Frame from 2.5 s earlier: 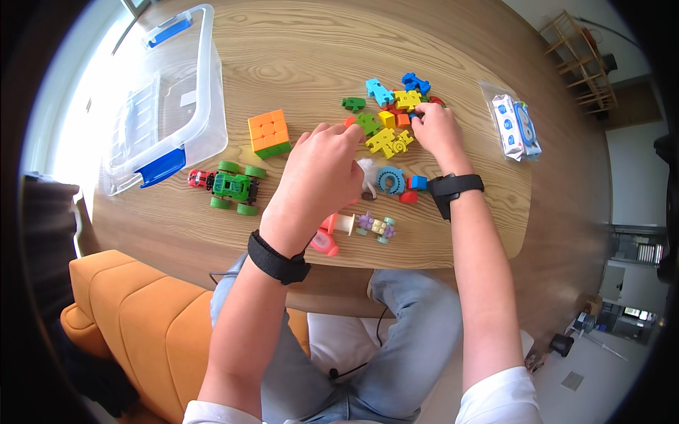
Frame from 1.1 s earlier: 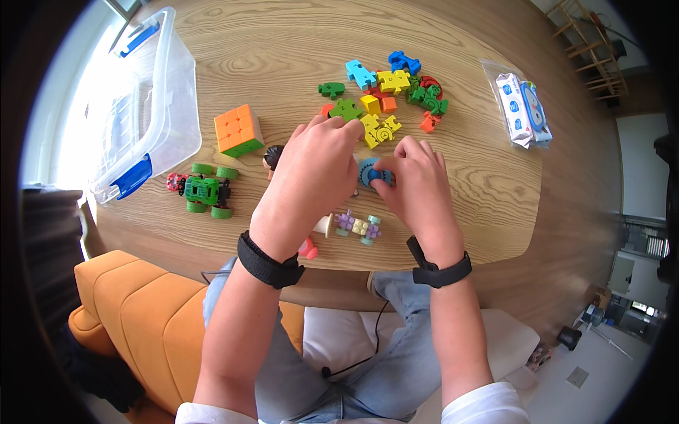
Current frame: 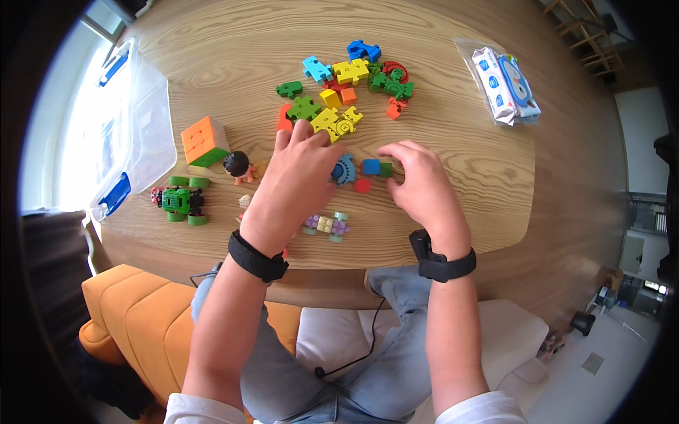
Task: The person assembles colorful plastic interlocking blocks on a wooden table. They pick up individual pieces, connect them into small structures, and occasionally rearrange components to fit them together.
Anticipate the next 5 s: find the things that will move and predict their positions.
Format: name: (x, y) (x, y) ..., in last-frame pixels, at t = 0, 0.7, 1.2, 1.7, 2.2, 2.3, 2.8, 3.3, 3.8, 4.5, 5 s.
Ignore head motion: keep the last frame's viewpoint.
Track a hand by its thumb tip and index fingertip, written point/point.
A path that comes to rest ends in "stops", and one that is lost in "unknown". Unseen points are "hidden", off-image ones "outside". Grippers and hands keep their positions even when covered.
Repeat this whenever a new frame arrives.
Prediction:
light blue C-shaped block: (343, 169) (343, 169) (343, 169) (343, 169) (348, 169) (349, 171) (345, 151) (367, 152) (392, 145) (411, 139) (408, 147)
left hand: (325, 186)/(338, 150) (334, 188)/(338, 152) (336, 189)/(340, 150) (321, 186)/(323, 142) (327, 191)/(339, 157) (327, 191)/(338, 158) (333, 174)/(334, 137) (359, 177)/(364, 130) (373, 176)/(378, 127) (324, 153)/(337, 136) (326, 161)/(334, 134)
right hand: (389, 179)/(380, 155) (384, 178)/(375, 158) (388, 179)/(376, 160) (418, 153)/(406, 129) (406, 123)/(412, 95) (402, 119)/(411, 92) (380, 137)/(385, 126) (382, 175)/(377, 132) (400, 171)/(402, 123) (412, 154)/(424, 121) (414, 164)/(418, 131)

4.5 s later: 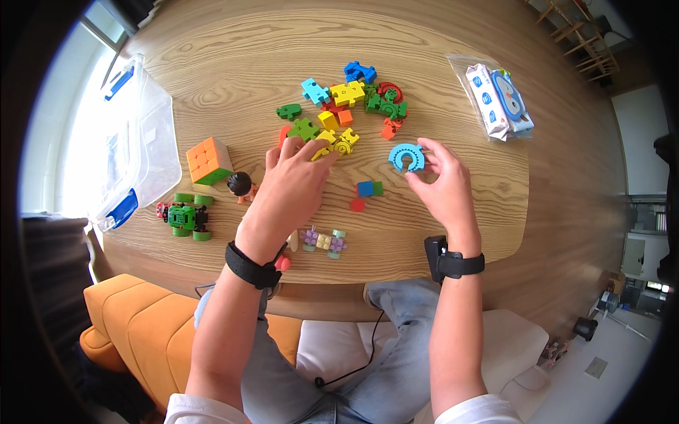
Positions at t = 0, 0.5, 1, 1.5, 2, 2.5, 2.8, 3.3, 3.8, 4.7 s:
dark blue figure block: (360, 72) (360, 72) (360, 72) (360, 72) (360, 72) (366, 67) (388, 82) (394, 172) (435, 174) (404, 176)
left hand: (323, 173)/(335, 156) (325, 181)/(333, 155) (328, 186)/(331, 155) (345, 191)/(336, 159) (323, 184)/(315, 161) (324, 187)/(314, 167) (328, 171)/(325, 145) (380, 170)/(380, 148) (386, 169)/(389, 138) (387, 202)/(390, 176)
right hand: (407, 173)/(419, 140) (410, 182)/(413, 149) (408, 186)/(411, 151) (423, 149)/(429, 116) (370, 84)/(367, 67) (377, 80)/(370, 62) (399, 109)/(406, 69) (373, 188)/(409, 157) (446, 164)/(443, 161) (413, 176)/(413, 162)

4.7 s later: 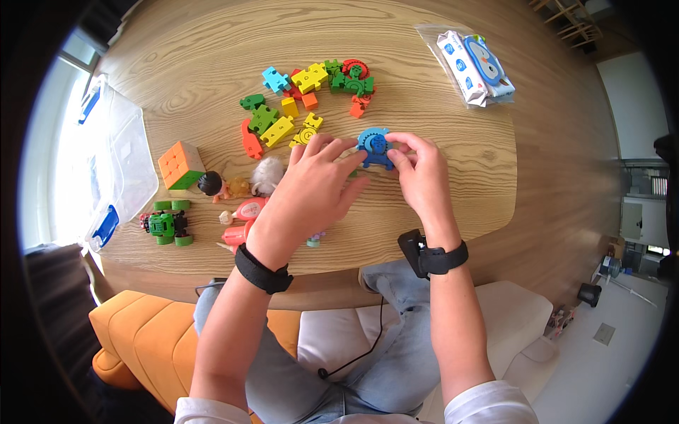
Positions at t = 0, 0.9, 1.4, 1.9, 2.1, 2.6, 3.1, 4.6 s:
light blue C-shaped block: (373, 139) (380, 139) (378, 144) (385, 143) (384, 143) (387, 144) (389, 143) (375, 144)
dark blue figure block: (377, 154) (381, 155) (382, 159) (388, 156) stops
left hand: (362, 183)/(362, 155) (372, 192)/(367, 155) (370, 195)/(366, 160) (295, 153)/(298, 130) (283, 150)/(285, 127) (288, 155)/(291, 130) (299, 165)/(305, 140) (302, 161)/(301, 142)
right hand: (390, 153)/(388, 138) (395, 151)/(395, 138) (378, 172)/(380, 126) (382, 172)/(389, 123) (384, 171)/(391, 123) (389, 167)/(395, 129) (392, 165)/(396, 129) (427, 139)/(418, 118)

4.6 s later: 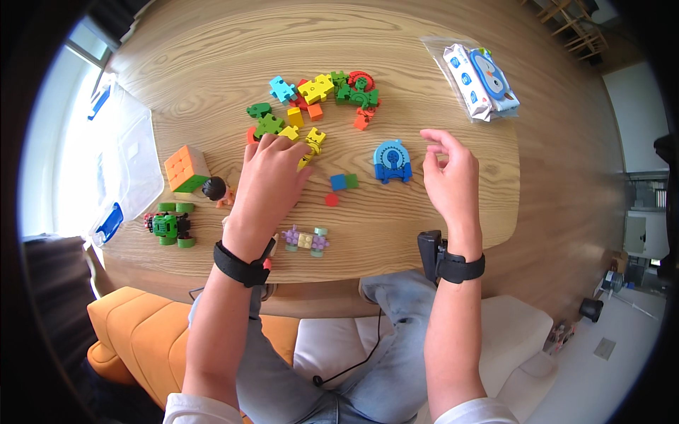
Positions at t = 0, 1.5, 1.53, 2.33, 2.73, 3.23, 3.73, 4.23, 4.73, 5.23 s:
dark green figure block: (362, 94) (365, 97) (366, 97) (397, 114) stops
left hand: (306, 171)/(305, 152) (288, 187)/(285, 170) (288, 186)/(284, 170) (284, 179)/(281, 173) (294, 175)/(292, 164) (306, 180)/(303, 164) (304, 178)/(301, 166) (309, 177)/(304, 156) (305, 175)/(300, 151) (303, 175)/(299, 151)
right hand: (430, 153)/(422, 131) (370, 113)/(377, 88) (370, 114)/(377, 89) (407, 132)/(411, 115) (411, 135)/(415, 119) (407, 133)/(408, 122) (438, 156)/(438, 142) (378, 179)/(401, 142) (388, 180)/(394, 133) (389, 180)/(398, 140)

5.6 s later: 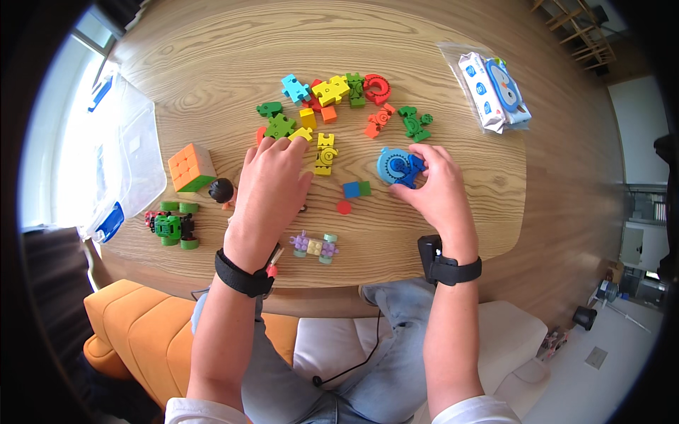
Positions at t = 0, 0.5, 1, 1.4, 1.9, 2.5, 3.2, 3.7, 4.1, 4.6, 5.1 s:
light blue C-shaped block: (395, 165) (394, 164) (393, 164) (396, 164) (401, 163) (398, 170) (406, 166) (410, 167) (415, 162) stops
dark blue figure block: (407, 169) (404, 167) (404, 168) (409, 168) (416, 165) (381, 165) (390, 164) stops
left hand: (304, 176)/(301, 152) (309, 187)/(306, 168) (282, 194)/(289, 184) (262, 184)/(269, 177) (275, 171)/(276, 157) (291, 172)/(299, 152) (253, 155)/(261, 131) (213, 137)/(229, 114) (231, 109)/(244, 98) (249, 111)/(264, 101) (273, 122)/(267, 104)
right hand: (397, 186)/(410, 150) (391, 183)/(401, 149) (395, 181)/(402, 152) (400, 181)/(407, 154) (402, 177)/(412, 150) (374, 186)/(379, 151) (386, 183)/(388, 150) (386, 182)/(392, 142) (417, 165)/(432, 135) (437, 166)/(448, 143) (424, 168)/(430, 145)

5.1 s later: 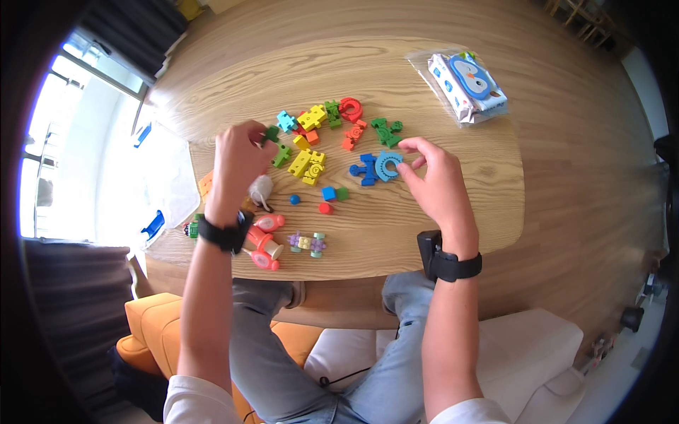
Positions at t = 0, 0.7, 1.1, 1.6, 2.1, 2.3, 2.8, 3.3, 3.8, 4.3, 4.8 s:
small rounded dark green block: (269, 134) (354, 185) (388, 192) (376, 209) stops
wide yellow puzzle block: (312, 118) (312, 118) (312, 118) (312, 118) (313, 116) (291, 115) (270, 173) (275, 172) (271, 169) (286, 156) (396, 136)
left hand: (271, 147)/(267, 135) (360, 209)/(346, 192) (274, 154)/(268, 139) (311, 126)/(305, 100) (320, 129)/(310, 109) (298, 128)/(288, 107) (278, 188)/(269, 153) (285, 190)/(280, 153) (274, 183)/(281, 150) (303, 176)/(295, 142) (321, 174)/(313, 142)
right hand: (395, 167)/(399, 147) (360, 187)/(360, 172) (395, 194)/(386, 179) (388, 206)/(382, 196) (395, 195)/(382, 187) (393, 195)/(384, 185) (391, 195)/(390, 185) (388, 205)/(393, 188) (387, 215)/(395, 191) (366, 179)/(372, 171) (408, 135)/(411, 124)

